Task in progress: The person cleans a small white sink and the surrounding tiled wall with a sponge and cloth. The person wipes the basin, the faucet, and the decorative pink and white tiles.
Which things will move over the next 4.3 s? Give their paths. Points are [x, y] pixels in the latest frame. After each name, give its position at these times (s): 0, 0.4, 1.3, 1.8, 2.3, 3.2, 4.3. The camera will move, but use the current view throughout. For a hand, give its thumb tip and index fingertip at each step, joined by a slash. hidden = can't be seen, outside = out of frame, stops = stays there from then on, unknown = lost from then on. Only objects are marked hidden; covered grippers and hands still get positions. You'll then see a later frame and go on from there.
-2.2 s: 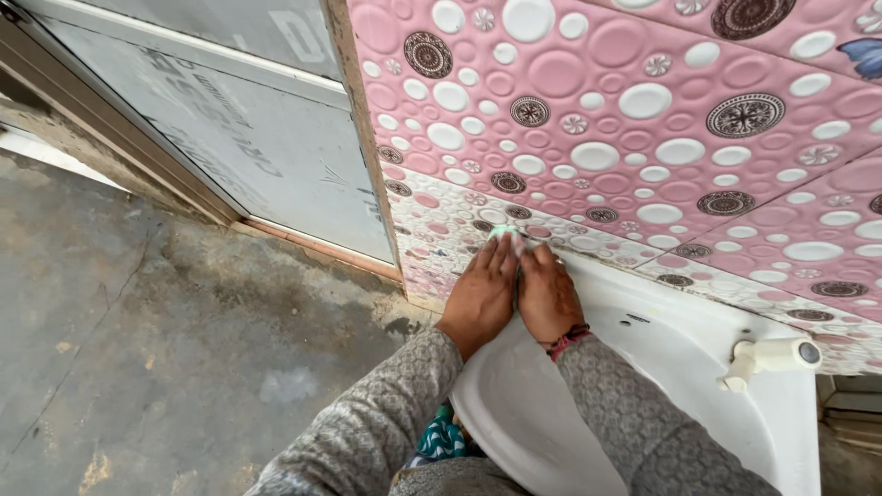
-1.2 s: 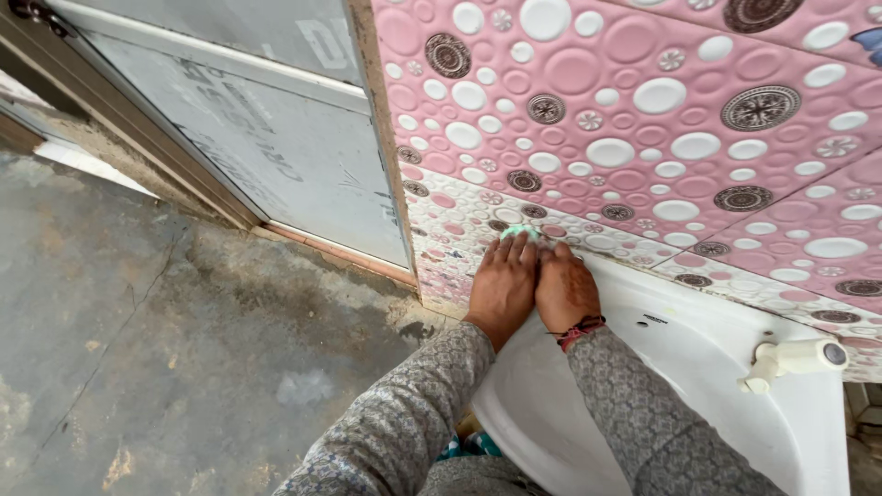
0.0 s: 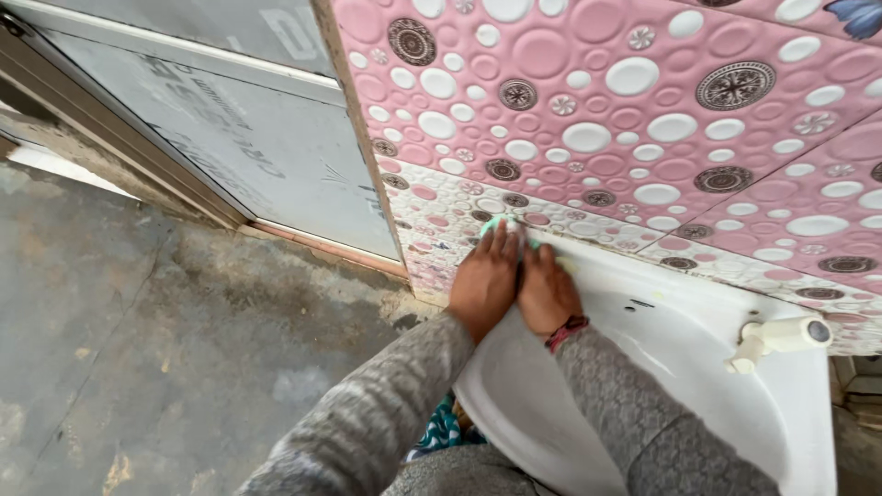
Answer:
green scrubbing cloth: [503, 233] [503, 228] [506, 236] [498, 255] [488, 248] [478, 277] [489, 326]
left hand: [506, 268]/[510, 237] [510, 268]/[514, 230] [508, 270]/[504, 232] [504, 289]/[495, 247] [495, 301]/[495, 241] [491, 312]/[484, 279] [476, 345]/[477, 311]
right hand: [526, 276]/[524, 248] [528, 266]/[529, 236] [525, 286]/[526, 237] [517, 308]/[512, 258] [481, 300]/[517, 259] [460, 320]/[491, 275] [492, 355]/[498, 321]

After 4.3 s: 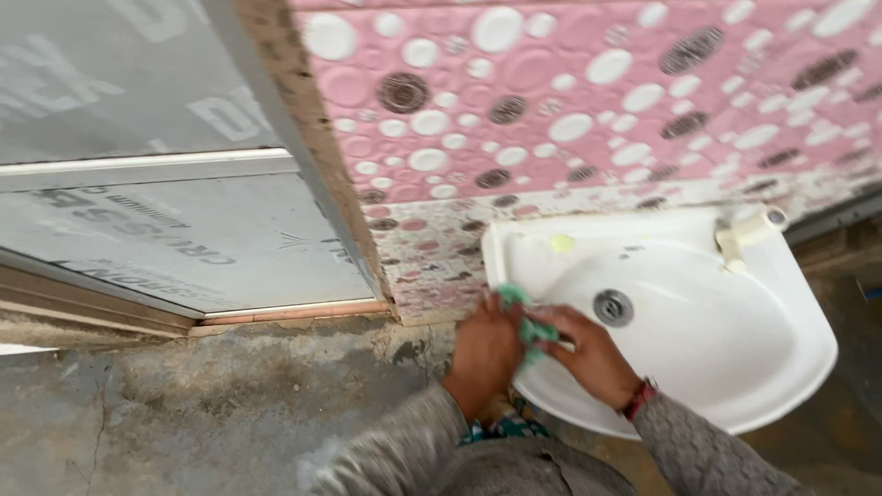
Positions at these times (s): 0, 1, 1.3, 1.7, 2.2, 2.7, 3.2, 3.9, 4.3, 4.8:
green scrubbing cloth: [525, 322] [527, 255] [550, 249] [539, 249] [553, 234] [584, 228] [559, 239] [517, 235] [543, 229] [598, 231]
left hand: [523, 345]/[507, 314] [522, 287]/[526, 262] [548, 277]/[556, 251] [526, 259]/[531, 232] [558, 299]/[547, 255] [570, 275]/[572, 256] [552, 295]/[558, 265] [514, 286]/[516, 249] [539, 262]/[545, 238] [592, 261]/[605, 239]
right hand: [541, 347]/[531, 314] [560, 280]/[548, 261] [582, 290]/[571, 286] [582, 285]/[576, 277] [567, 297]/[569, 251] [600, 286]/[588, 245] [562, 275]/[560, 254] [540, 271]/[530, 247] [557, 261]/[556, 240] [606, 264]/[607, 246]

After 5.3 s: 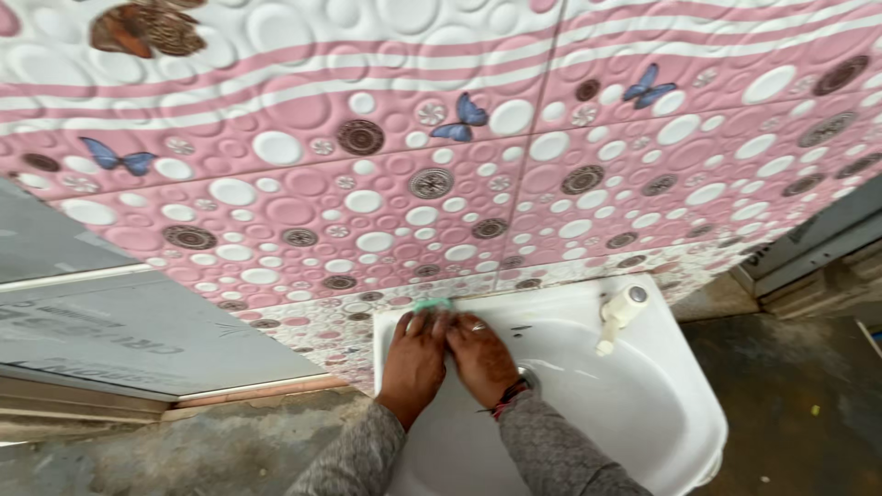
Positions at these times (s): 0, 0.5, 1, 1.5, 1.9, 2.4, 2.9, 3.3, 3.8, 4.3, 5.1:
green scrubbing cloth: [433, 309] [531, 291] [555, 295] [499, 295] [584, 289] [571, 282] [485, 300] [526, 293] [489, 307] [464, 306] [464, 310]
left hand: [436, 349]/[446, 314] [516, 324]/[532, 307] [543, 324]/[558, 305] [484, 328]/[502, 306] [569, 318]/[584, 299] [552, 319]/[571, 296] [471, 335]/[490, 303] [506, 366]/[540, 307] [468, 366]/[476, 321] [454, 340]/[463, 311] [448, 343]/[451, 310]
right hand: [454, 346]/[445, 328] [539, 322]/[536, 307] [555, 327]/[556, 318] [504, 343]/[504, 325] [563, 336]/[566, 306] [522, 331]/[548, 292] [463, 373]/[495, 313] [493, 351]/[528, 297] [490, 333]/[516, 293] [492, 327]/[494, 302] [567, 281]/[575, 284]

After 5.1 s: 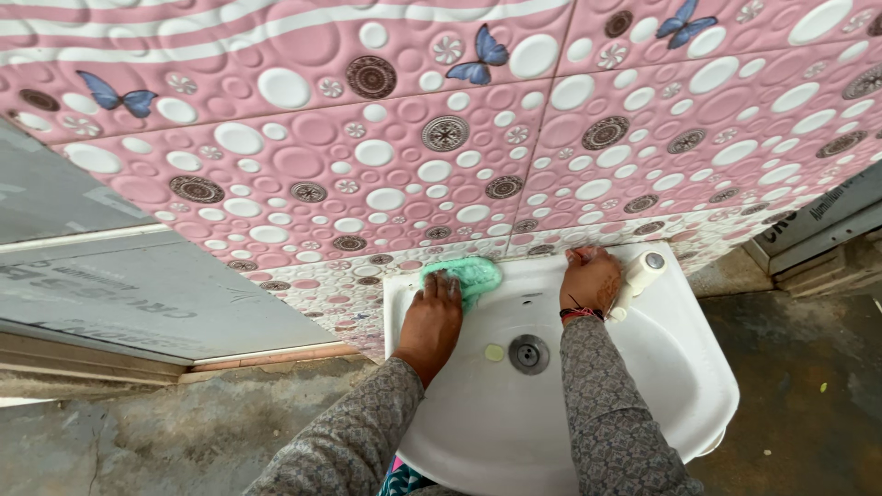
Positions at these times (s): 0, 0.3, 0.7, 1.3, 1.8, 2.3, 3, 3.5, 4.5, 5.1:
green scrubbing cloth: [464, 278] [457, 280] [484, 262] [476, 271] [515, 265] [424, 282] [423, 327] [418, 335] [425, 341] [412, 299]
left hand: [446, 310]/[451, 277] [452, 312]/[452, 277] [480, 306]/[486, 281] [469, 297]/[466, 285] [499, 286]/[510, 274] [411, 296]/[417, 284] [404, 344]/[419, 319] [397, 342]/[411, 319] [409, 347]/[411, 324] [395, 311]/[399, 289]
right hand: [569, 254]/[577, 257] [475, 251]/[472, 249] [495, 284]/[495, 263] [487, 291]/[484, 271] [519, 286]/[510, 262] [442, 296]/[435, 278] [439, 333]/[431, 324] [440, 335]/[431, 315] [443, 343]/[432, 323] [437, 309]/[427, 291]

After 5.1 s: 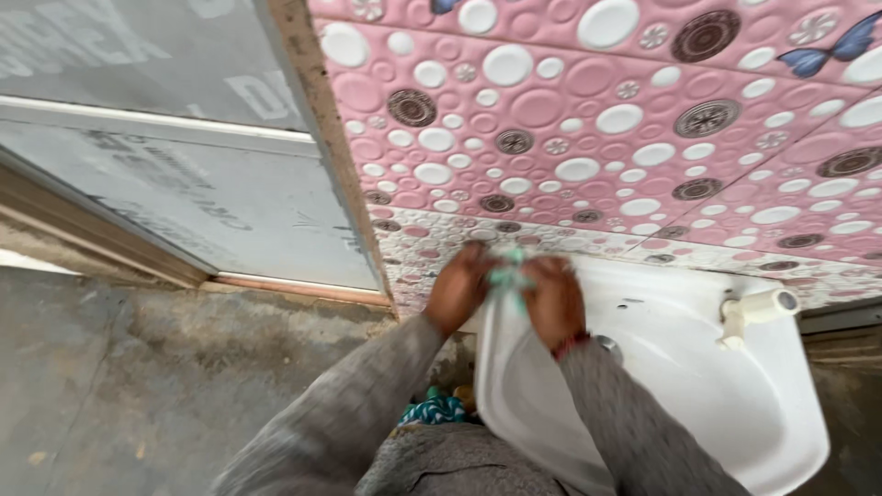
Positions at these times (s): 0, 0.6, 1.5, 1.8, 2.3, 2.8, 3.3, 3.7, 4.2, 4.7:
green scrubbing cloth: [507, 276] [515, 293] [517, 429] [529, 405] [636, 437] [714, 434] [627, 434] [634, 408] [745, 427] [656, 401]
left hand: [486, 283]/[501, 262] [496, 299]/[503, 276] [530, 460]/[516, 414] [526, 437]/[507, 421] [608, 461]/[601, 448] [700, 458]/[669, 452] [602, 435]/[586, 436] [607, 417]/[590, 411] [745, 454]/[715, 443] [643, 423]/[632, 424]
right hand: [526, 292]/[523, 272] [526, 307]/[528, 287] [527, 444]/[519, 406] [529, 425]/[531, 395] [635, 445]/[629, 430] [722, 440]/[697, 423] [655, 470]/[632, 445] [668, 436]/[641, 416] [762, 437]/[743, 424] [674, 465]/[679, 441]

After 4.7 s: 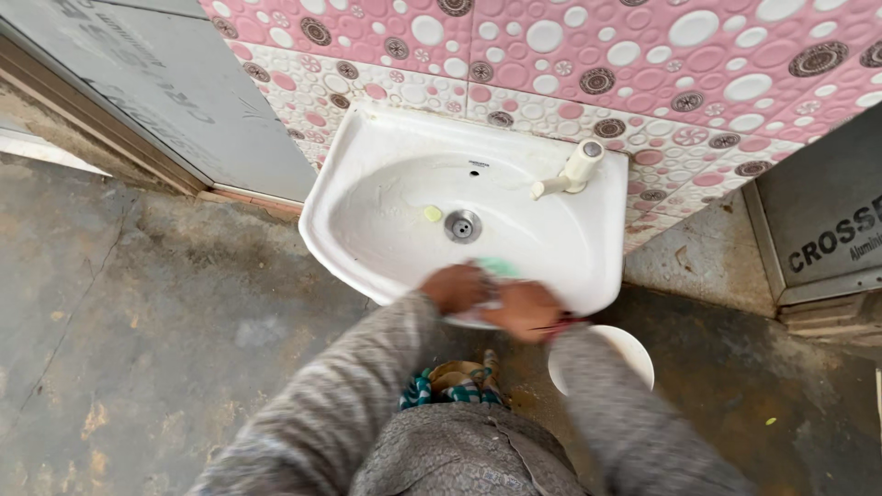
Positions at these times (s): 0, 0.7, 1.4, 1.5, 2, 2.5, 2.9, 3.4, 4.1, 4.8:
green scrubbing cloth: [493, 274] [527, 262] [485, 250] [464, 246] [472, 250] [498, 258] [518, 250] [542, 263] [520, 277] [494, 288]
left hand: [487, 299]/[482, 303] [502, 297]/[508, 297] [461, 279]/[465, 259] [443, 280]/[446, 260] [444, 280]/[451, 263] [467, 295]/[474, 293] [493, 289]/[492, 287] [527, 314]/[522, 315] [504, 303]/[490, 299] [482, 301]/[474, 290]
right hand: [477, 314]/[503, 307] [503, 303]/[524, 283] [478, 289]/[486, 258] [456, 275]/[457, 260] [448, 289]/[464, 261] [479, 292]/[488, 270] [511, 287]/[520, 281] [543, 291]/[539, 275] [522, 312]/[519, 289] [482, 344]/[496, 295]

